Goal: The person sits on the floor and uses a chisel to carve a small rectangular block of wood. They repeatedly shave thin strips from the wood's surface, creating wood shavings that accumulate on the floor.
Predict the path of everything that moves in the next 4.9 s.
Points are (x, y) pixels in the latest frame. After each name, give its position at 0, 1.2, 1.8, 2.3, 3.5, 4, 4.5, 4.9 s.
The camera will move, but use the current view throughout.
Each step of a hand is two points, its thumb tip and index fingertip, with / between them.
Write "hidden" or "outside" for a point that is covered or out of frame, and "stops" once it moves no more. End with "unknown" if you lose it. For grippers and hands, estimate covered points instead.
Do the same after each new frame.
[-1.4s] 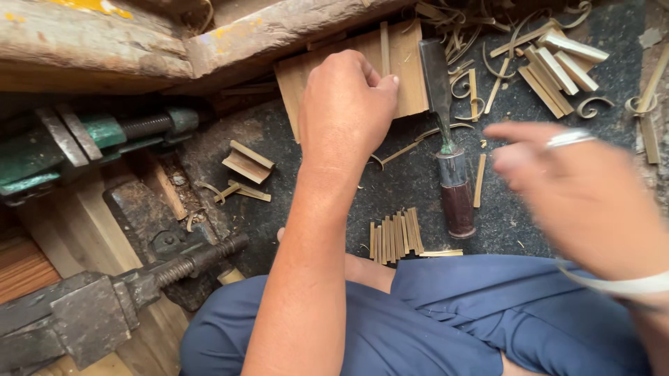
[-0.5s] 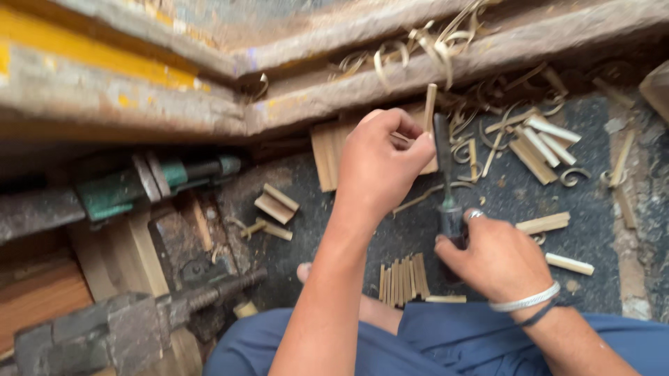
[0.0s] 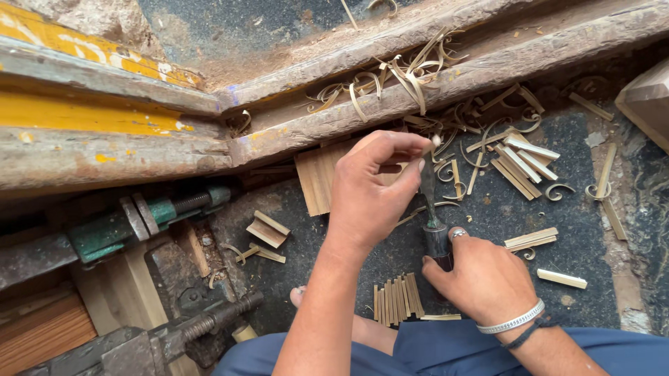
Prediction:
wide chisel with dark handle: (433, 217) (430, 216) (445, 212) (551, 197) (647, 163) (646, 151) (607, 137) (564, 151)
thin wooden strip: (434, 144) (380, 147) (381, 139) (424, 190) hidden hidden hidden (451, 232)
thin wooden strip: (512, 180) (512, 180) (512, 180) (512, 180) (512, 180) (490, 172) (469, 166) (365, 170)
left hand: (419, 163)/(423, 140) (398, 158)/(375, 170) (392, 148)/(383, 159) (433, 214)/(423, 205) (524, 237)/(517, 226) (497, 204)/(510, 194) (487, 210)/(499, 203) (374, 177)/(362, 175)
right hand: (427, 261)/(456, 257) (422, 247)/(455, 238) (442, 249)/(471, 219) (547, 238)/(585, 204) (609, 202)/(642, 173) (604, 193)/(637, 163) (580, 178)/(615, 149) (541, 196)/(575, 161)

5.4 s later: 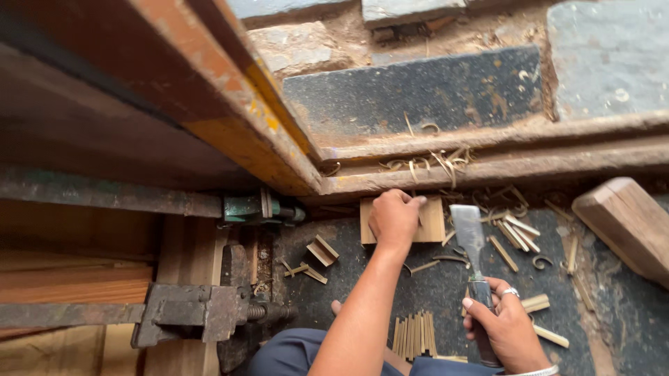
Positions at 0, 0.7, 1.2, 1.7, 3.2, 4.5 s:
wide chisel with dark handle: (477, 274) (443, 267) (434, 239) (429, 232) (434, 265) (450, 247)
left hand: (424, 195)/(413, 202) (450, 267)/(433, 275) (442, 259)/(435, 264) (436, 223)/(418, 227) (443, 268)/(425, 271) (422, 219)/(408, 230)
right hand: (465, 298)/(473, 283) (454, 303)/(451, 282) (448, 288)/(444, 273) (433, 257)/(429, 239) (440, 306)/(440, 287) (457, 258)/(456, 238)

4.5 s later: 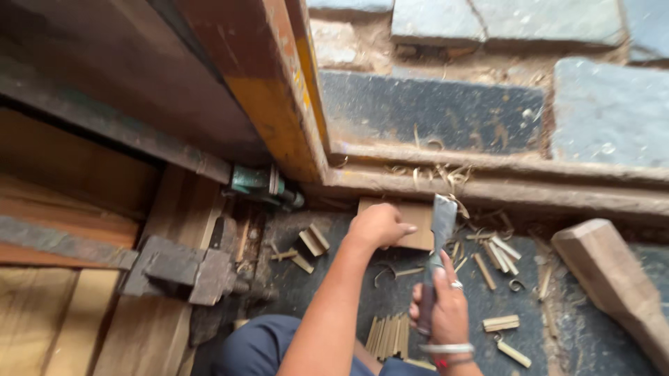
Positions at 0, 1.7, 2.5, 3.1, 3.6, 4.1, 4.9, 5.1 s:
wide chisel with dark handle: (435, 259) (494, 238) hidden hidden (458, 274) (428, 276) (452, 271) (484, 297)
thin wooden strip: hidden (430, 189) hidden hidden (417, 216) (417, 216) (417, 216) (418, 210)
left hand: (413, 228)/(397, 236) (437, 192)/(435, 190) (422, 195)/(413, 191) unknown
right hand: (441, 269)/(441, 252) (508, 234)/(493, 225) unknown

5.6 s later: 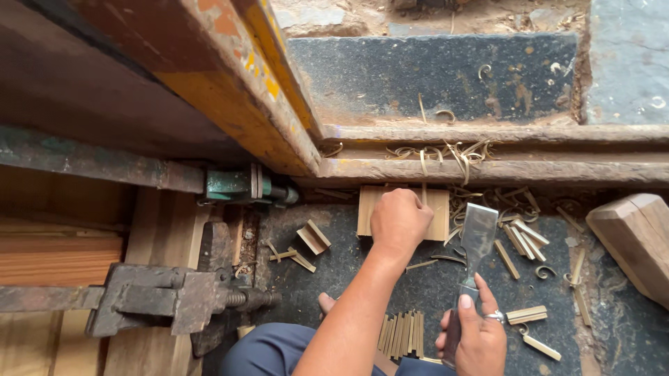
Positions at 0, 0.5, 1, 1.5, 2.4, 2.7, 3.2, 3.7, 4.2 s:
wide chisel with dark handle: (470, 276) (461, 278) (449, 280) (431, 279) (538, 286) (645, 331) (620, 305) (641, 308) (639, 306)
thin wooden strip: (424, 198) (423, 195) (419, 200) (419, 205) (422, 202) (457, 208) outside (465, 292) (468, 296)
left hand: (423, 208)/(421, 212) (426, 205)/(414, 207) (425, 207)/(411, 220) (434, 267)/(418, 267) (435, 206)/(411, 202) (457, 219)/(445, 220) outside/(563, 367) (456, 300)/(445, 289) (456, 312)/(454, 278)
right hand: (464, 296)/(473, 276) (458, 294)/(465, 277) (443, 303)/(456, 276) (422, 312)/(432, 288) (536, 306)/(539, 279) (633, 347)/(649, 322) (611, 322)/(621, 294) (636, 324)/(636, 294) (638, 322)/(637, 294)

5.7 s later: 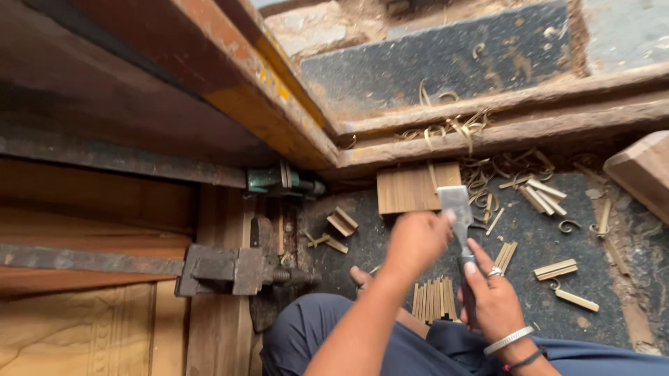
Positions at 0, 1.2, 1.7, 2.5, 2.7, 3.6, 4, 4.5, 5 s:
wide chisel with dark handle: (463, 249) (450, 253) (453, 250) (496, 254) (495, 234) (487, 241) (501, 236) (473, 267) (467, 274)
left hand: (451, 214)/(444, 238) (450, 233)/(433, 246) (452, 233)/(438, 249) (435, 187)/(425, 167) (437, 187)/(420, 173) (438, 205)/(421, 212) (434, 193)/(425, 199) (429, 185)/(407, 193) (431, 183)/(406, 192)
right hand: (467, 265)/(468, 243) (456, 270)/(453, 251) (460, 276)/(454, 253) (494, 270)/(499, 251) (494, 250)/(499, 232) (496, 259)/(494, 240) (506, 255)/(506, 235) (481, 285)/(480, 265) (475, 294)/(472, 272)

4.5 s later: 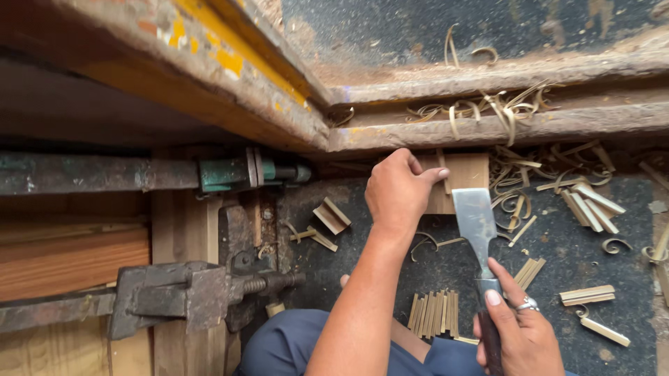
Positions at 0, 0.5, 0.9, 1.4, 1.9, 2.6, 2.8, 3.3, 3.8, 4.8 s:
wide chisel with dark handle: (484, 269) (476, 277) (474, 275) (471, 266) (461, 236) (477, 246) (469, 249) (455, 232) (446, 205) (504, 252)
left hand: (445, 173)/(416, 180) (448, 171)/(415, 180) (449, 172)/(415, 180) (455, 187)/(417, 173) (459, 193)/(410, 166) (492, 228)/(469, 245) (476, 236)/(456, 251) (468, 229)/(453, 242) (455, 190)/(441, 201) (458, 163)/(441, 170)
right hand: (492, 294)/(492, 265) (483, 303)/(481, 273) (480, 300)/(477, 269) (475, 289)/(473, 261) (466, 254)/(464, 227) (493, 269)/(479, 244) (479, 277)/(468, 254) (468, 264)/(464, 243) (452, 221)/(450, 202) (491, 283)/(511, 244)

